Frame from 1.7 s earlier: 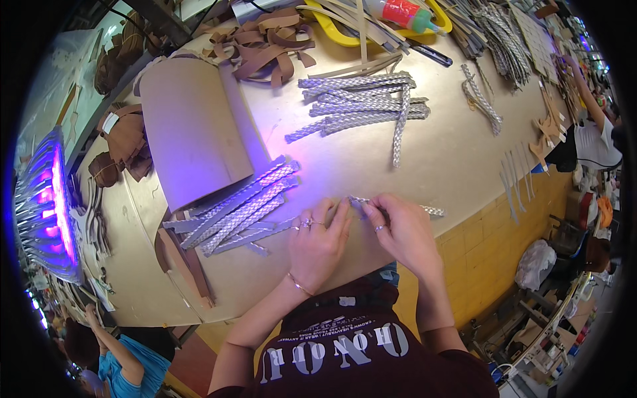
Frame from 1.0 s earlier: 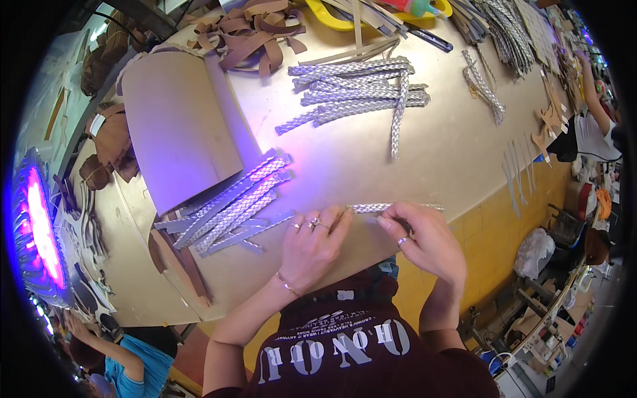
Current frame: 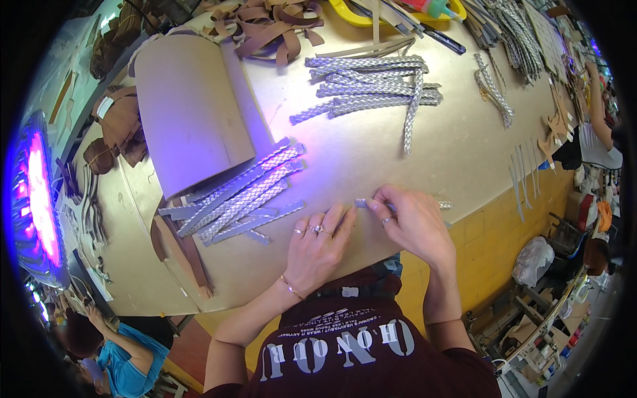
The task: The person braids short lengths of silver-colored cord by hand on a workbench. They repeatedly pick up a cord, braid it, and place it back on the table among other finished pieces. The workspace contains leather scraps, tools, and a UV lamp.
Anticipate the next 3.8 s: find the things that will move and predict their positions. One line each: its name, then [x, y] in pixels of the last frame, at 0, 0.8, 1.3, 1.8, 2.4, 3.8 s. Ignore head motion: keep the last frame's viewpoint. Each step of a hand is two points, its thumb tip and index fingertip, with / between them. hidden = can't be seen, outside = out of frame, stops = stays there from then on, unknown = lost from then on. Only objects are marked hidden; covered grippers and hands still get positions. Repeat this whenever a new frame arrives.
silver braided cord with grey backing: [366, 204] [373, 204] [373, 205] [388, 204] [387, 206] [344, 206]
left hand: [344, 231]/[352, 210] [345, 230]/[352, 203] [350, 230]/[351, 202] [363, 236]/[364, 203] [364, 232]/[366, 203] [352, 246]/[341, 218]
right hand: [373, 203]/[381, 205] [380, 201]/[390, 205] [378, 202]/[388, 205] [400, 207]/[411, 212] [402, 209]/[410, 212] [342, 223]/[350, 220]

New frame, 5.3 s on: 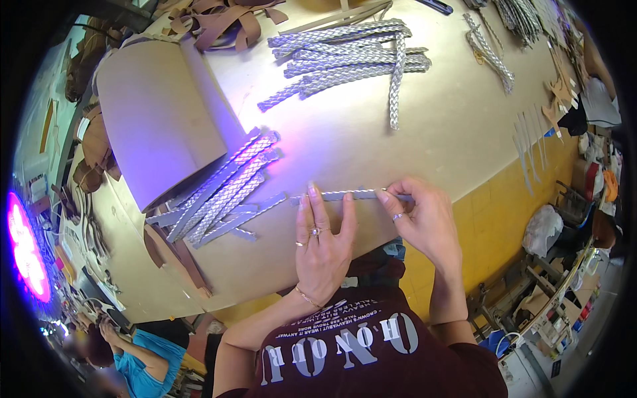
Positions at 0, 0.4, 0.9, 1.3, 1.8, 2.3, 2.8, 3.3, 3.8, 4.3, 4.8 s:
silver braided cord with grey backing: [356, 194] [353, 190] [359, 188] [358, 188] [349, 189] [352, 186] [354, 183] [290, 165] hidden hidden hidden
right hand: [380, 193]/[392, 193] [380, 188]/[392, 188] [409, 185]/[414, 192] [407, 181]/[413, 190] [407, 179]/[424, 188] [428, 170]/[438, 171] [371, 200]/[373, 179] [548, 369]/[549, 353] unknown

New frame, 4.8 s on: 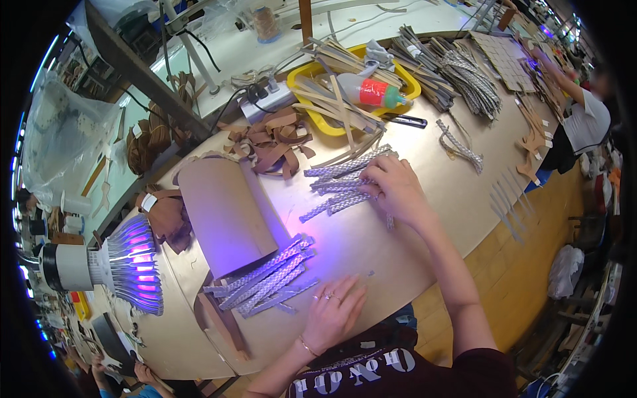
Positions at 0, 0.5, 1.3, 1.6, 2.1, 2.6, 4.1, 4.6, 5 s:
silver braided cord: [360, 198] [374, 253] [377, 260] [375, 260] [376, 260] [375, 259] [361, 264] [364, 262] [356, 263]
thin grey backing strip: hidden hidden [502, 220] [502, 220] [504, 195] [389, 299] [348, 265] [351, 264] [361, 264]
left hand: [360, 302]/[361, 289] [380, 321]/[386, 301] [367, 298]/[357, 268] [366, 298]/[356, 268] [366, 297]/[359, 268] [364, 296]/[363, 290] [355, 300]/[335, 273] [354, 294]/[337, 269] [352, 296]/[336, 269]
right hand: [363, 188]/[365, 177] [387, 260]/[386, 245] [502, 216]/[506, 216] [502, 209]/[505, 212] [512, 193]/[515, 195] [402, 290]/[410, 283] [347, 262]/[355, 261] [346, 261]/[354, 261] [362, 263]/[371, 264]

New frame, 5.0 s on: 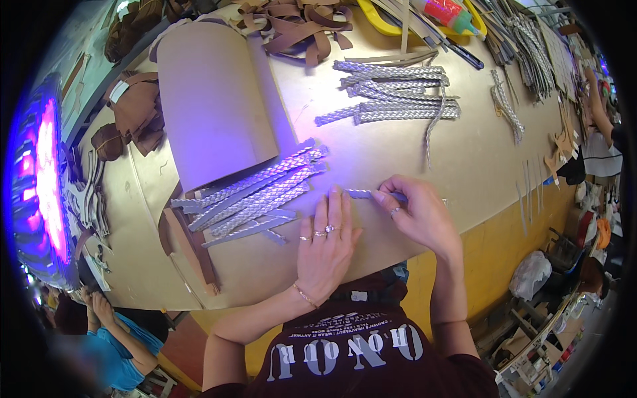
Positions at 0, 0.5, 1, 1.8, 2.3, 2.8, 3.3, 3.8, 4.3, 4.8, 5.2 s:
silver braided cord: [368, 193] [369, 193] [375, 194] [384, 197] [391, 197] [393, 195] stops
thin grey backing strip: [372, 196] [371, 197] [374, 196] [381, 201] [387, 200] stops
left hand: [351, 231]/[342, 195] [349, 231]/[341, 194] [361, 239]/[353, 197] [376, 239]/[360, 194] [381, 239]/[377, 196] [381, 239]/[376, 196] [385, 237]/[383, 195] [387, 235]/[387, 193] unknown
right hand: [377, 195]/[386, 199] [377, 194]/[383, 195] [373, 196]/[381, 195] [398, 200]/[406, 202] [406, 204]/[417, 208] [411, 203]/[419, 205] [410, 196]/[418, 203] [429, 200]/[436, 204] [431, 199]/[435, 206] [434, 198]/[439, 202] [438, 194]/[445, 202]

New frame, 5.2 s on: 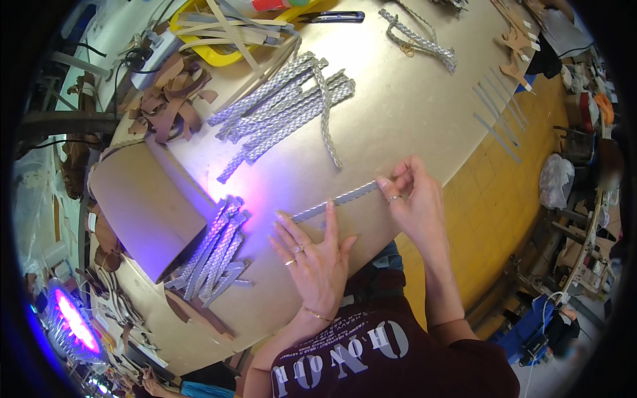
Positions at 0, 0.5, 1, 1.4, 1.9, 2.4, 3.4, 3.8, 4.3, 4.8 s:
silver braided cord: hidden hidden hidden hidden [278, 139] [218, 227] [333, 224] [333, 224] [333, 224] [322, 228]
thin grey backing strip: hidden hidden [500, 143] [500, 143] [500, 143] [500, 143] [483, 123] [479, 119] [434, 169] [325, 229]
left hand: [350, 237]/[327, 201] [331, 225]/[310, 196] [323, 223]/[318, 218] [242, 272]/[225, 269] [324, 271]/[315, 256] [316, 269]/[311, 258] [199, 379]/[196, 360] outside [345, 303]/[323, 265] unknown
right hand: [381, 177]/[395, 180] [390, 163]/[405, 167] [392, 149]/[402, 158] [394, 148]/[403, 154] [277, 155]/[278, 140] [225, 236]/[225, 213] [481, 118]/[482, 120] [473, 110]/[483, 111] [436, 164]/[439, 162] [325, 222]/[330, 214]

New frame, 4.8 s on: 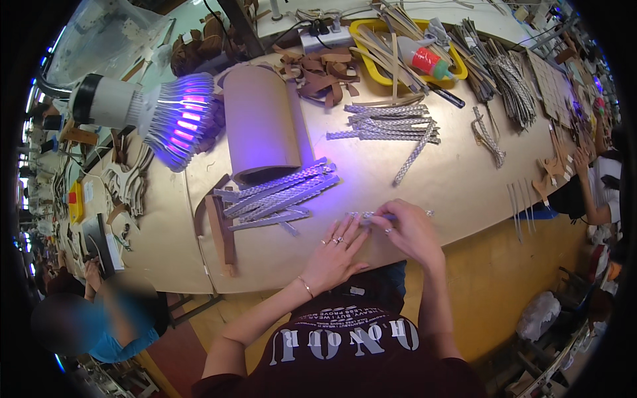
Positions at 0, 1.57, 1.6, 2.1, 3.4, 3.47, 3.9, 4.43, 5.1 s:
right hand: [379, 217]/[383, 215] [364, 218]/[369, 218] [364, 218]/[368, 217] [372, 217]/[380, 220] [388, 216]/[398, 218] [388, 216]/[398, 218] [387, 216]/[396, 220] [405, 214]/[413, 218] [403, 213]/[410, 217]

